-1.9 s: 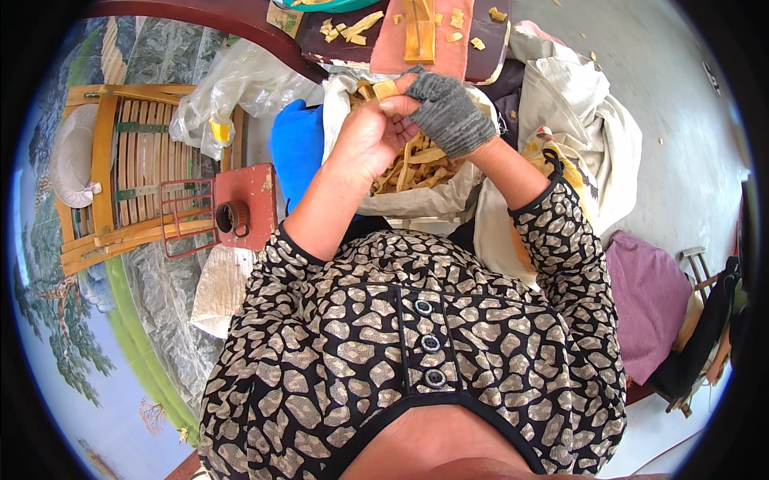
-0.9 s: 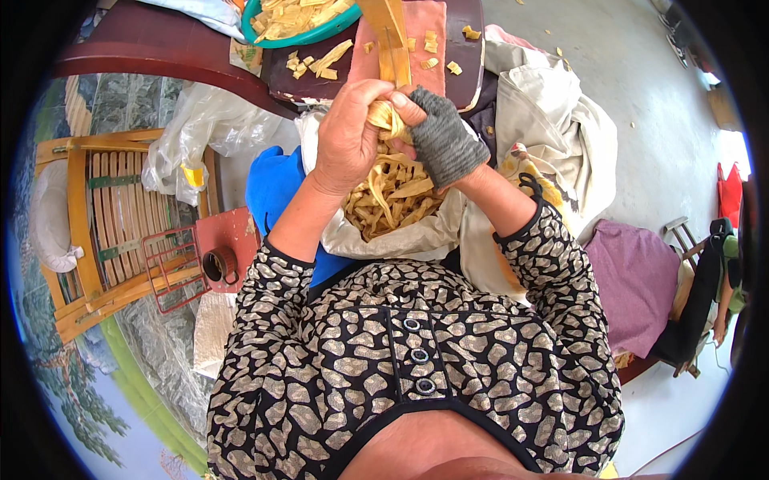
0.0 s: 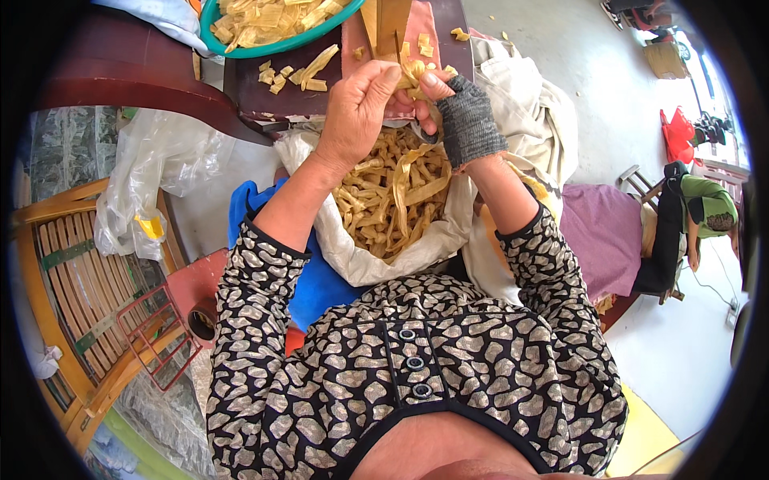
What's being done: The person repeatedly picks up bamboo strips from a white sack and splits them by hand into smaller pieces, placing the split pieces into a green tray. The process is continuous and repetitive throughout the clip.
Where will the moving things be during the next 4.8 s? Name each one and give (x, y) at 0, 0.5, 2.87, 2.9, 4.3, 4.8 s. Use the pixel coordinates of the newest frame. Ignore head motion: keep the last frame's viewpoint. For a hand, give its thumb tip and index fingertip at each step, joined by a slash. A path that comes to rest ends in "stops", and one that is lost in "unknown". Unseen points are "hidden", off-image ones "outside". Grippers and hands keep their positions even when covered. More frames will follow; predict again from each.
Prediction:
long pale yellow strip: (411, 79) (422, 107) (413, 72) (419, 74) (386, 102) (377, 117)
left hand: (401, 80)/(404, 79) (384, 98)/(384, 102) (382, 70)/(369, 66) (383, 74)/(369, 69) (316, 62)/(358, 87) (375, 92)/(379, 114)
right hand: (422, 72)/(410, 90) (473, 81)/(455, 107) (428, 80)/(425, 76) (430, 83)/(426, 78) (382, 120)/(381, 136) (359, 130)/(364, 147)

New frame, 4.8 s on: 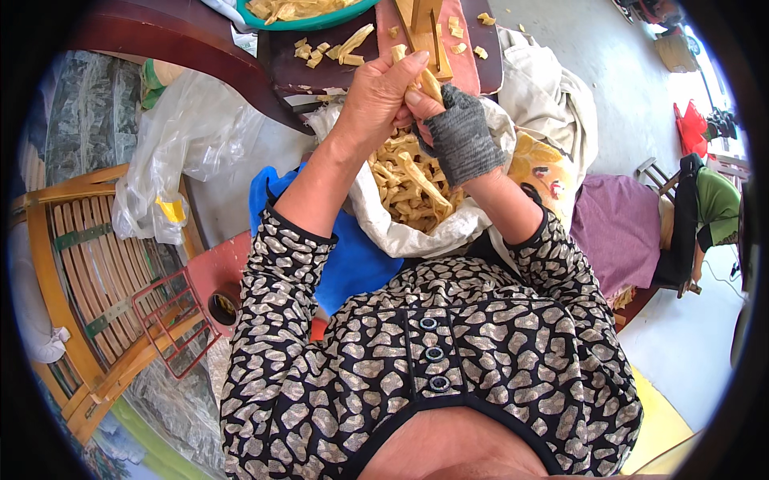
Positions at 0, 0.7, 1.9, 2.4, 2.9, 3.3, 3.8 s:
long pale yellow strip: (423, 79) (407, 111) (442, 80) (432, 75) (464, 85) (470, 183) (421, 109)
left hand: (422, 55)/(423, 78) (438, 110)/(456, 112) (433, 82)/(439, 73) (426, 66)/(428, 68) (421, 76)/(423, 80) (432, 111)/(443, 95) (400, 93)/(409, 81)
right hand: (406, 90)/(408, 109) (424, 119)/(417, 98) (440, 92)/(451, 79) (444, 74)/(432, 82) (508, 60)/(493, 76) (437, 105)/(448, 116) (431, 129)/(435, 135)

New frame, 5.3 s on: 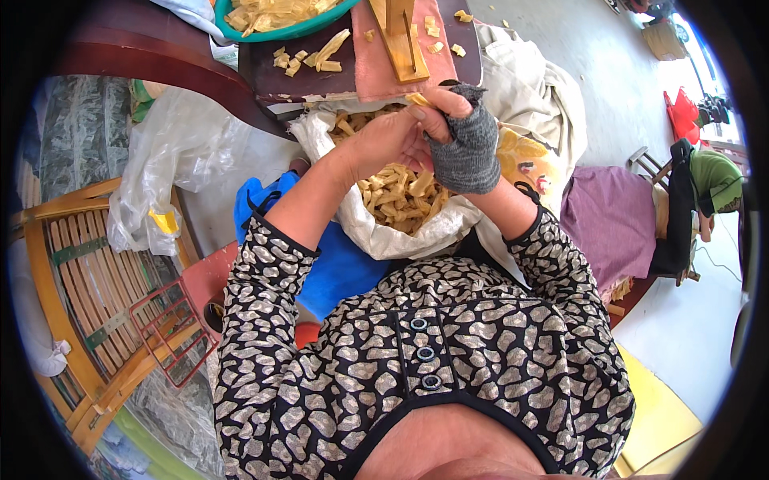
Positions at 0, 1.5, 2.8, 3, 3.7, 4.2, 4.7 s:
long pale yellow strip: (419, 101) (408, 90) (416, 106) (405, 105) (414, 31) (440, 42) (379, 183)
left hand: (423, 101)/(447, 138) (402, 82)/(401, 80) (401, 97)/(416, 82) (393, 89)/(396, 76) (390, 35)/(388, 37) (403, 83)/(392, 73) (416, 120)/(431, 127)
right hand: (416, 117)/(421, 101) (414, 99)/(412, 106) (413, 114)/(422, 132) (410, 132)/(416, 131) (425, 31)/(437, 35) (438, 62)/(442, 56) (395, 183)/(387, 171)

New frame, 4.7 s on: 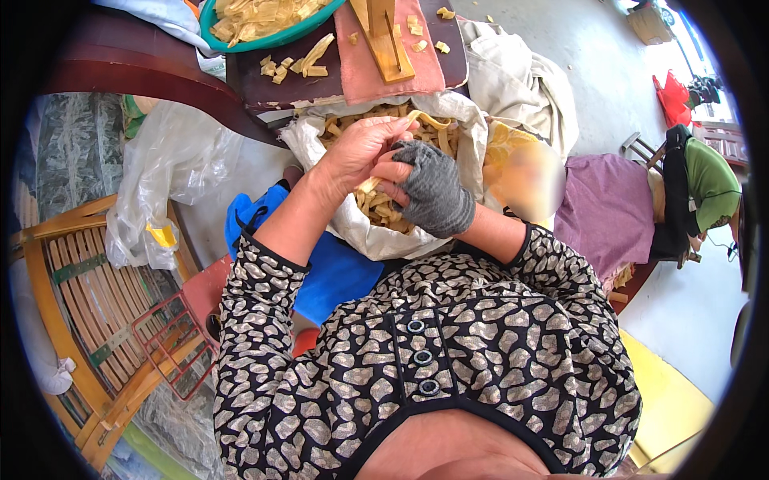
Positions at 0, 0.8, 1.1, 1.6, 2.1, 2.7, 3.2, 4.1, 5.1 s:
long pale yellow strip: (370, 184) (410, 123) (401, 98) (400, 103) (424, 106) (415, 126) (401, 124) (405, 41) (381, 135)
left hand: (403, 119)/(419, 125) (394, 99)/(416, 79) (397, 97)/(402, 95) (393, 94)/(398, 91) (399, 105)/(399, 107) (404, 122)/(413, 105) (390, 112)/(389, 98) (378, 41)/(373, 44) (394, 108)/(411, 107)
right hand: (387, 183)/(377, 171) (416, 92)/(407, 102) (397, 114)/(404, 116) (410, 98)/(403, 120) (467, 56)/(442, 81) (406, 117)/(422, 125) (397, 142)/(404, 140) (404, 41)/(419, 48) (385, 151)/(384, 138)

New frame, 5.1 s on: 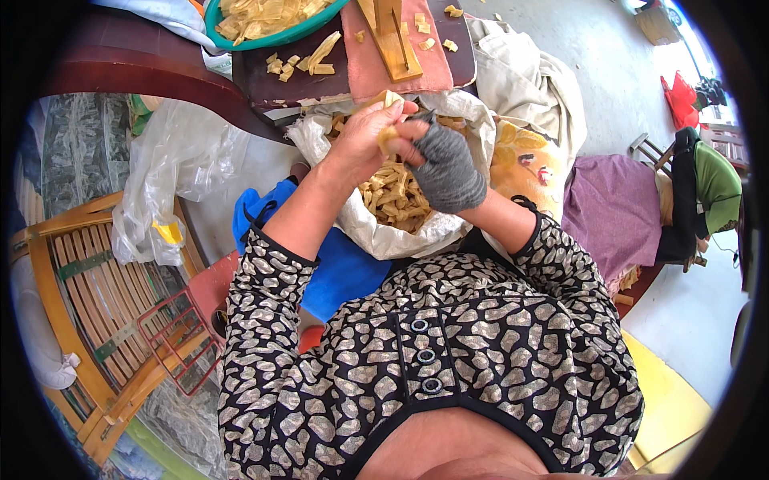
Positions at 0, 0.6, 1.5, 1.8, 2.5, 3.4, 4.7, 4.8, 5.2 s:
long pale yellow strip: (387, 134) (404, 107) (403, 81) (428, 94) hidden (406, 48) hidden hidden hidden
left hand: (400, 107)/(418, 107) (392, 88)/(401, 72) (399, 79)/(407, 83) (411, 94)/(413, 95) (414, 116)/(432, 89) (387, 47)/(386, 45) (385, 172)/(386, 167) (383, 178)/(381, 172) (378, 132)/(379, 128)
right hand: (391, 151)/(390, 138) (409, 76)/(405, 89) (413, 71)/(412, 86) (458, 47)/(441, 72) (409, 119)/(419, 111) (423, 50)/(426, 55) (385, 39)/(376, 30) (416, 107)/(418, 100) (373, 162)/(393, 139)

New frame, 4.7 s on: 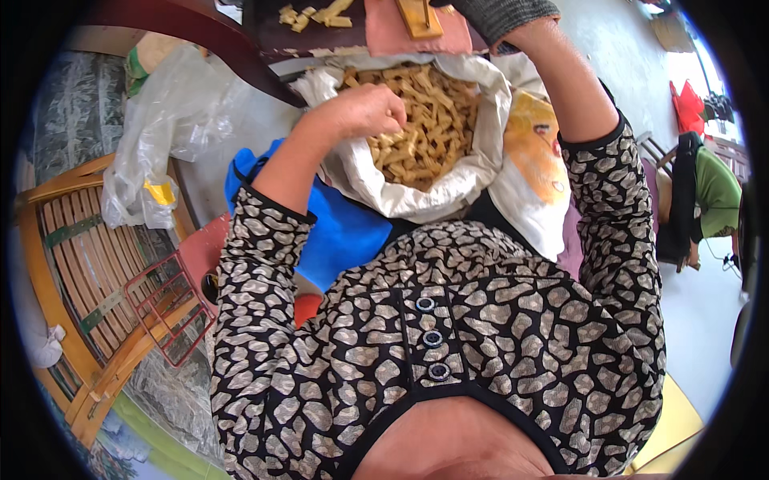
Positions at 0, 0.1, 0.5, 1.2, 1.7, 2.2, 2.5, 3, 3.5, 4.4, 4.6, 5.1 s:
long pale yellow strip: hidden hidden hidden hidden hidden hidden hidden hidden (457, 89) (661, 115) (646, 111) (609, 231)
left hand: (401, 128)/(402, 123) (398, 134)/(395, 128) (397, 87)/(398, 84) (383, 149)/(377, 147) (367, 151)/(370, 151) (373, 153)/(370, 152) (371, 152)/(365, 152) (386, 146)/(381, 143) (461, 108)/(466, 97) (428, 100)/(416, 107) (434, 143)/(446, 126) (423, 35)/(477, 72)
right hand: outside (441, 66)/(443, 61) (387, 118)/(409, 99) (417, 154)/(408, 141) (458, 134)/(469, 121) (419, 177)/(400, 162) (438, 126)/(421, 113) (408, 168)/(407, 163) (477, 33)/(468, 27) (575, 150)/(566, 136) (575, 84)/(563, 78) (603, 228)/(546, 245)

